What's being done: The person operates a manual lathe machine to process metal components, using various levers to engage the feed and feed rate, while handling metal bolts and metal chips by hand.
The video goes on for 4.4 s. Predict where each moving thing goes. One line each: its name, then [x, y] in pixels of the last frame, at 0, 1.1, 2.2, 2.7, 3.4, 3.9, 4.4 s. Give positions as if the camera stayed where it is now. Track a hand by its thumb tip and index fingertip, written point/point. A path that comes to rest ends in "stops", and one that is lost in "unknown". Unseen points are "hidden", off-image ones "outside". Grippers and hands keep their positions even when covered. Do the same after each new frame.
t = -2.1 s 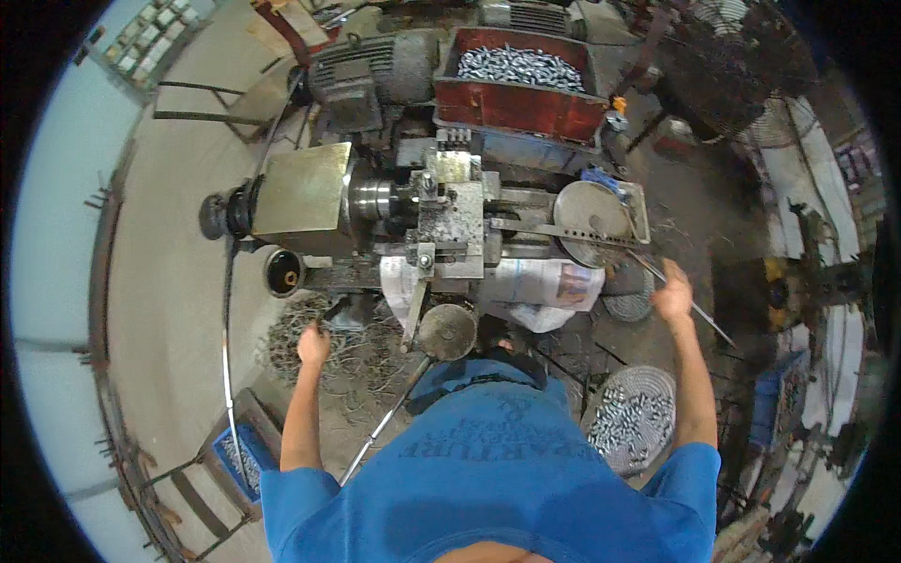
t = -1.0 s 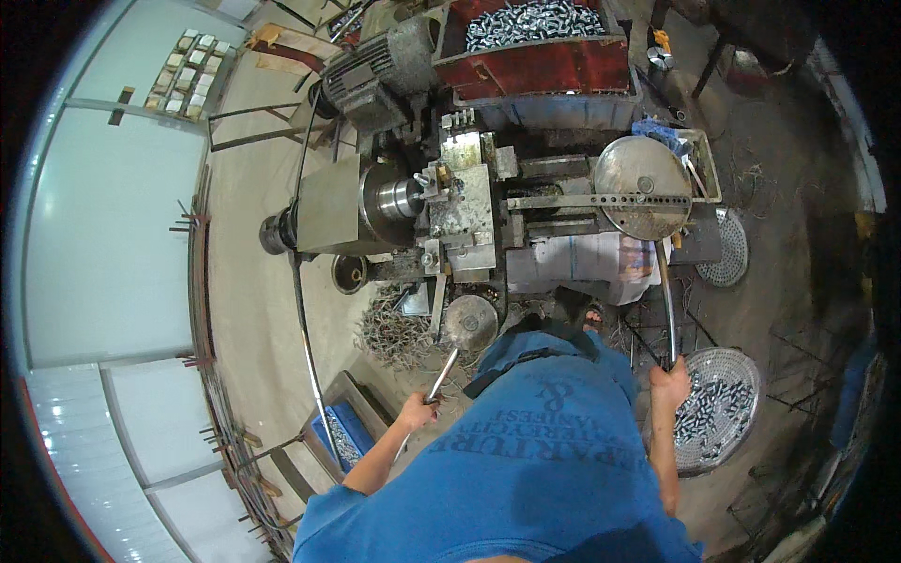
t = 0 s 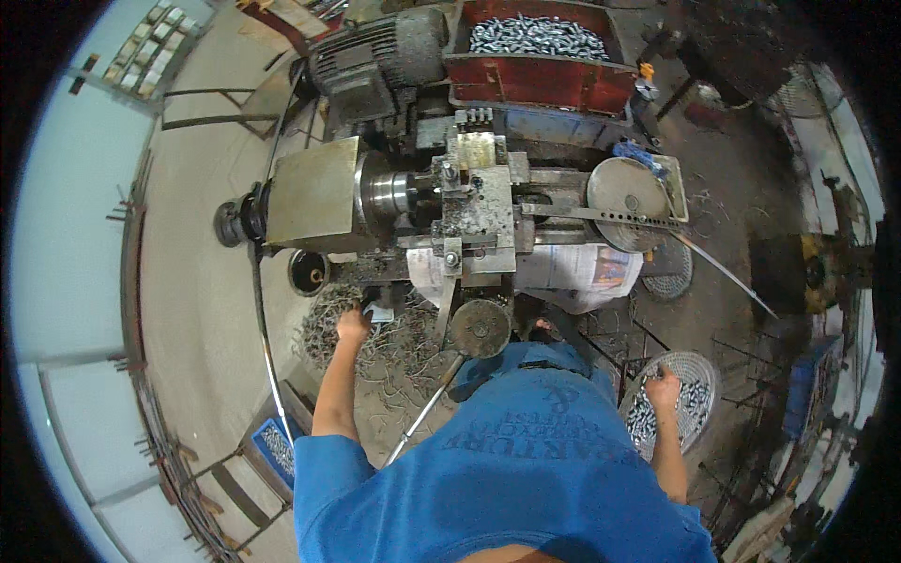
long bent collet clamp lever: [263, 345] [268, 350] [280, 334] [279, 335] [295, 388] stops
small shiny metal bolt: hidden hidden hidden [653, 378] [661, 349] [516, 311] [482, 311]
left hand: [371, 314]/[357, 306] [251, 370]/[246, 371] [301, 353]/[303, 358] [297, 361]/[298, 365] [334, 329]/[325, 313] [529, 319]/[516, 311] [479, 309]/[484, 320]
right hand: [652, 383]/[660, 366] [433, 210]/[433, 200] [609, 328]/[618, 302] [640, 394]/[648, 384] [653, 372]/[660, 350] [541, 357]/[528, 332] [514, 342]/[484, 324]

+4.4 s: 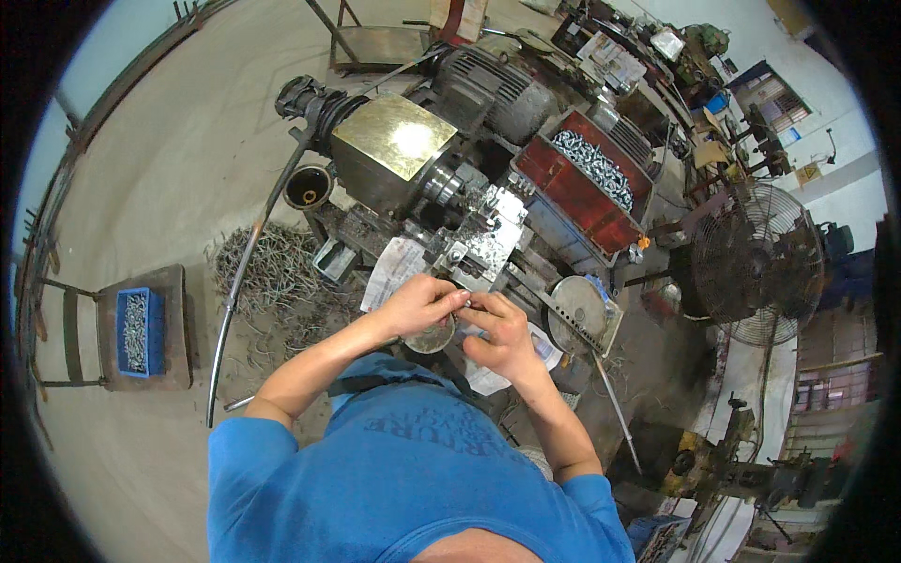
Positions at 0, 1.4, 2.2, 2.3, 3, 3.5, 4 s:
long steel carriage feed lever: [617, 412] [617, 412] [617, 412] [617, 412] [613, 407] [570, 429] [536, 409]
short steel cross-slide lever: [242, 403] [242, 403] [242, 403] [242, 403] [242, 403] [333, 368] [340, 366]
long bent collet clamp lever: [238, 279] [201, 215] [242, 205] stops
small shiny metal bolt: [466, 301] [469, 202] [457, 203] stops
left hand: [468, 297]/[455, 312] [198, 229]/[199, 223] [321, 266]/[317, 260] [317, 265]/[313, 257] [300, 265]/[300, 256] [294, 347]/[288, 357] [301, 349]/[294, 372]
right hand: [474, 338]/[463, 311] [465, 221]/[465, 213] [568, 395]/[573, 384] [571, 393]/[576, 382] [597, 412]/[612, 395] [568, 444]/[575, 443] [515, 445]/[517, 448]

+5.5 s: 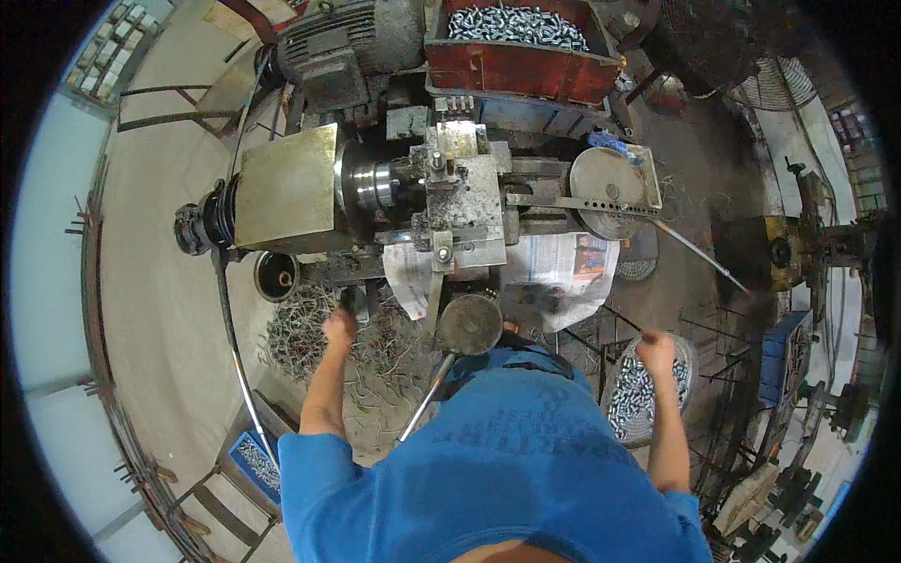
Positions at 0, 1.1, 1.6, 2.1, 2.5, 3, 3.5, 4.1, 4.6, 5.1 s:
long bent collet clamp lever: [235, 355] [276, 380] [268, 367] [252, 351] [263, 368] [280, 405] [280, 405] [267, 391] [274, 366] [220, 376]
small shiny metal bolt: hidden hidden hidden [637, 362] [633, 358] [512, 315] [488, 311] [403, 174] stops
left hand: [354, 310]/[347, 309] [303, 393]/[304, 404] [286, 379]/[286, 384] [278, 377]/[277, 380] [286, 385]/[281, 389] [496, 313]/[500, 330] [487, 321]/[483, 327] [269, 372]/[272, 371] [299, 380]/[293, 384] [230, 377]/[221, 372]
right hand: [644, 344]/[645, 331] [412, 187]/[416, 173] [547, 270]/[544, 231] [625, 379]/[628, 373] [628, 366]/[634, 362] [550, 348]/[530, 332] [514, 345]/[492, 332] [421, 200]/[421, 191] [417, 196]/[414, 186] [427, 210]/[419, 194]

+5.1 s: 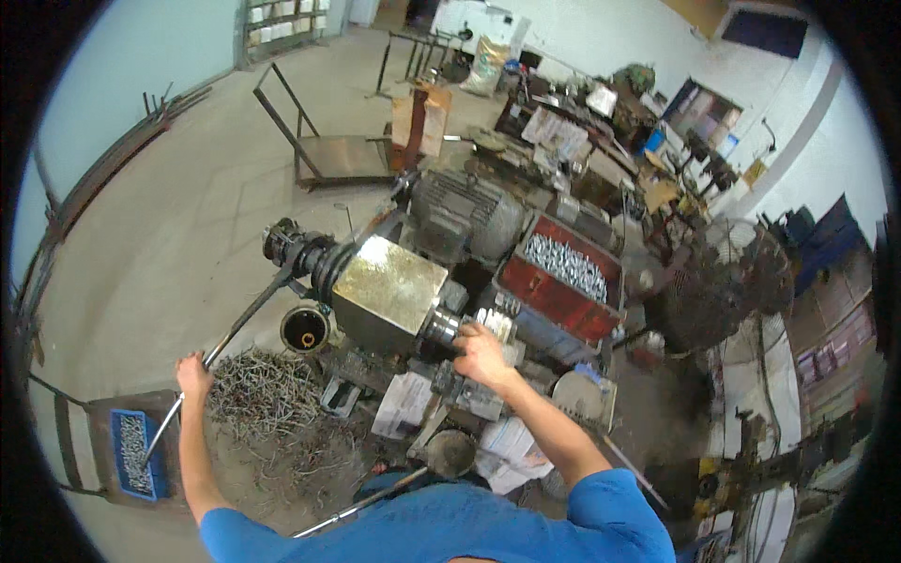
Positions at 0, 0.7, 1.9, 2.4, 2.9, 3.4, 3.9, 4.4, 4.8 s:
long steel carriage feed lever: [636, 472] [636, 472] [561, 486] [635, 469] stops
short steel cross-slide lever: [355, 510] [355, 510] [356, 490] [358, 505] stops
long bent collet clamp lever: [211, 356] [239, 366] [239, 366] [239, 366] [239, 366] [239, 366] [245, 382] [266, 392] [239, 373]
left hand: [209, 364]/[205, 354] [316, 396]/[313, 392] [359, 491]/[362, 487] [343, 440]/[339, 436] [331, 396]/[320, 389] [326, 402]/[320, 397] [240, 410]/[228, 419] [271, 420]/[255, 427] [239, 393]/[228, 398]
right hand: [463, 363]/[463, 350] [603, 469]/[610, 454] [549, 518]/[553, 520] [608, 473]/[626, 457] [544, 541]/[551, 535] [554, 416]/[559, 395] [445, 349]/[446, 343] [471, 343]/[477, 340] [541, 386]/[551, 357]

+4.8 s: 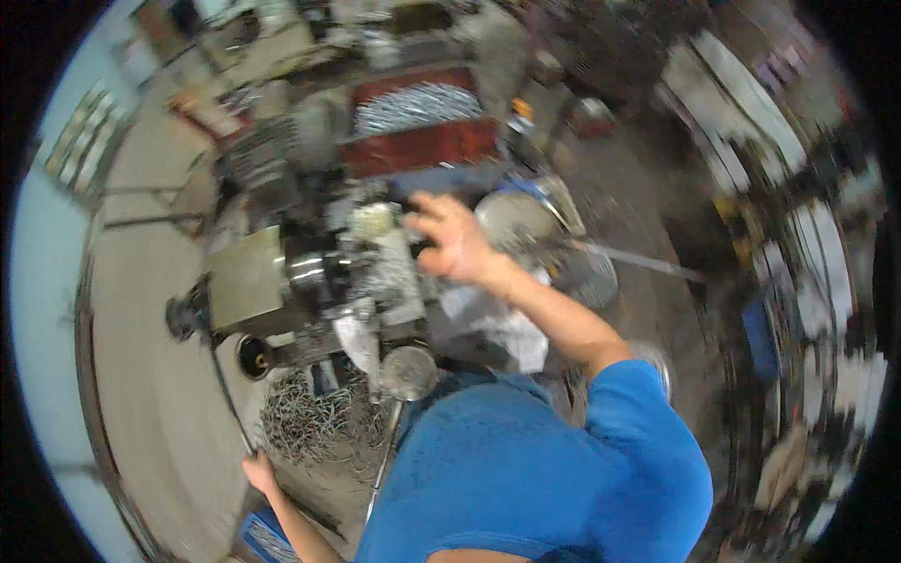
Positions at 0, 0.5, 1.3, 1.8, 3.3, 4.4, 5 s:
long bent collet clamp lever: [242, 434] [239, 425] [255, 447] [255, 447] [260, 437] [256, 430] [255, 432]
small shiny metal bolt: hidden [596, 390] [468, 337] [406, 353] [336, 255] stops
left hand: [258, 446]/[257, 455] [265, 444]/[262, 448] [392, 363]/[383, 359] [408, 355]/[410, 357] [280, 447]/[277, 455] [282, 444]/[277, 452] [270, 454]/[264, 453]
right hand: [432, 257]/[417, 221] [585, 404]/[589, 396] [496, 373]/[478, 347] [438, 377]/[411, 364] [360, 273]/[351, 266] [358, 281]/[348, 269] [357, 283]/[352, 268]

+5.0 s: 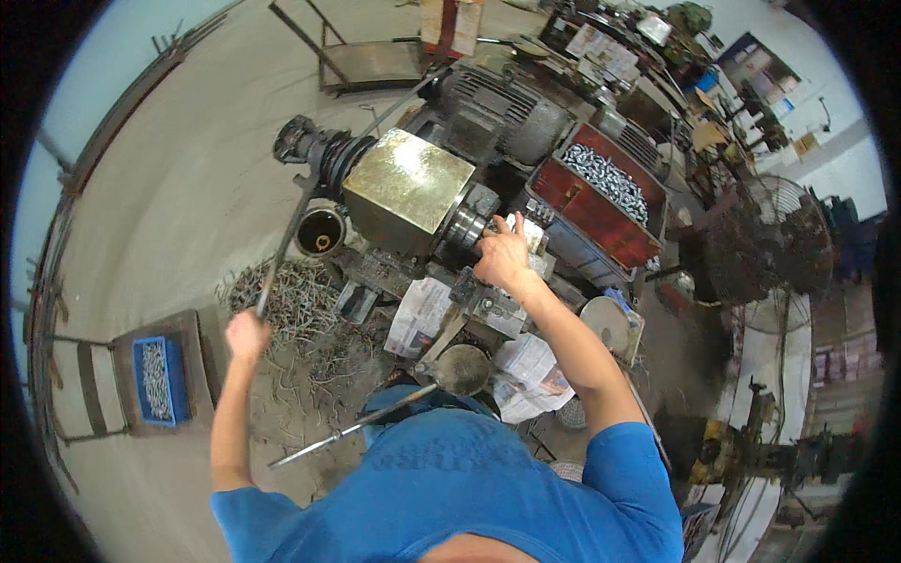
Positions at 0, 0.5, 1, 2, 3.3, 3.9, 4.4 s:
long steel carriage feed lever: [642, 411] [642, 411] [642, 411] [581, 423] [642, 423] stops
short steel cross-slide lever: [352, 426] [352, 426] [352, 426] [358, 408] [356, 420] stops
long bent collet clamp lever: [265, 293] [224, 269] [242, 274] stops
left hand: [254, 320]/[248, 315] [225, 275]/[218, 262] [331, 300]/[334, 296] [370, 409]/[373, 402] [341, 305]/[333, 289] [343, 307]/[338, 302] [235, 276]/[229, 277]
right hand: [483, 267]/[486, 252] [506, 285]/[505, 256] [608, 397]/[613, 378] [569, 449]/[574, 451] [549, 464]/[558, 454] [580, 437]/[583, 428] [485, 259]/[485, 248]

